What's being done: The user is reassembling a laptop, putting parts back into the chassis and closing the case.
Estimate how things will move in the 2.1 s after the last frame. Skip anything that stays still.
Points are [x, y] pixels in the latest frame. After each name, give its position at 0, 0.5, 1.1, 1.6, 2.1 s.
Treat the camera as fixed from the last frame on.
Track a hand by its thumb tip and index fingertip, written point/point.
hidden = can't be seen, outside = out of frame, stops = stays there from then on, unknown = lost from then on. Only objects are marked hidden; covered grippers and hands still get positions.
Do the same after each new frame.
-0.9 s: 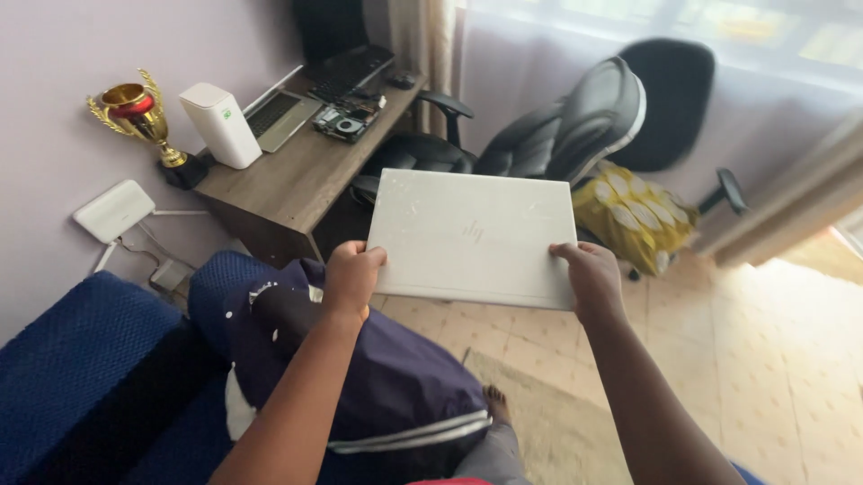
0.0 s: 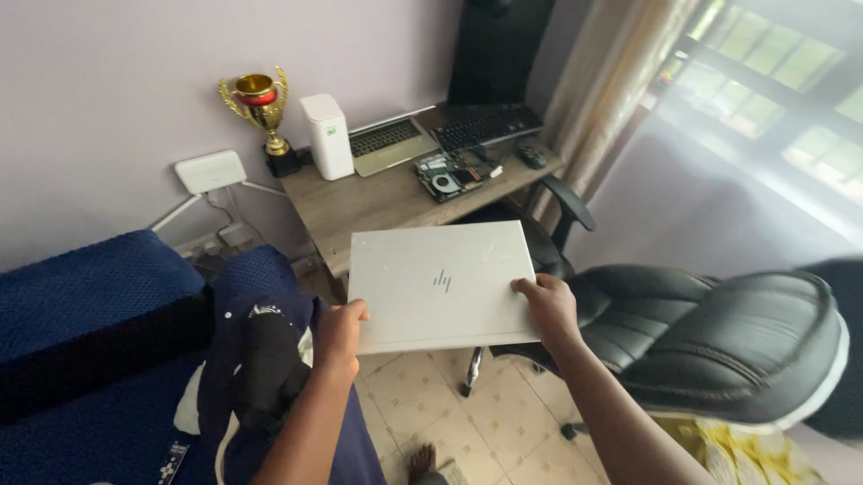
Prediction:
closed silver HP laptop: [441, 286] [400, 228] [381, 214] [376, 208] [375, 209]
left hand: [364, 312]/[362, 321] [345, 272]/[341, 260] [348, 255]/[343, 250] [345, 245]/[336, 241] [342, 245]/[334, 241]
right hand: [515, 284]/[519, 286] [452, 213]/[458, 220] [426, 204]/[433, 190] [415, 207]/[423, 191] [428, 216]/[437, 205]

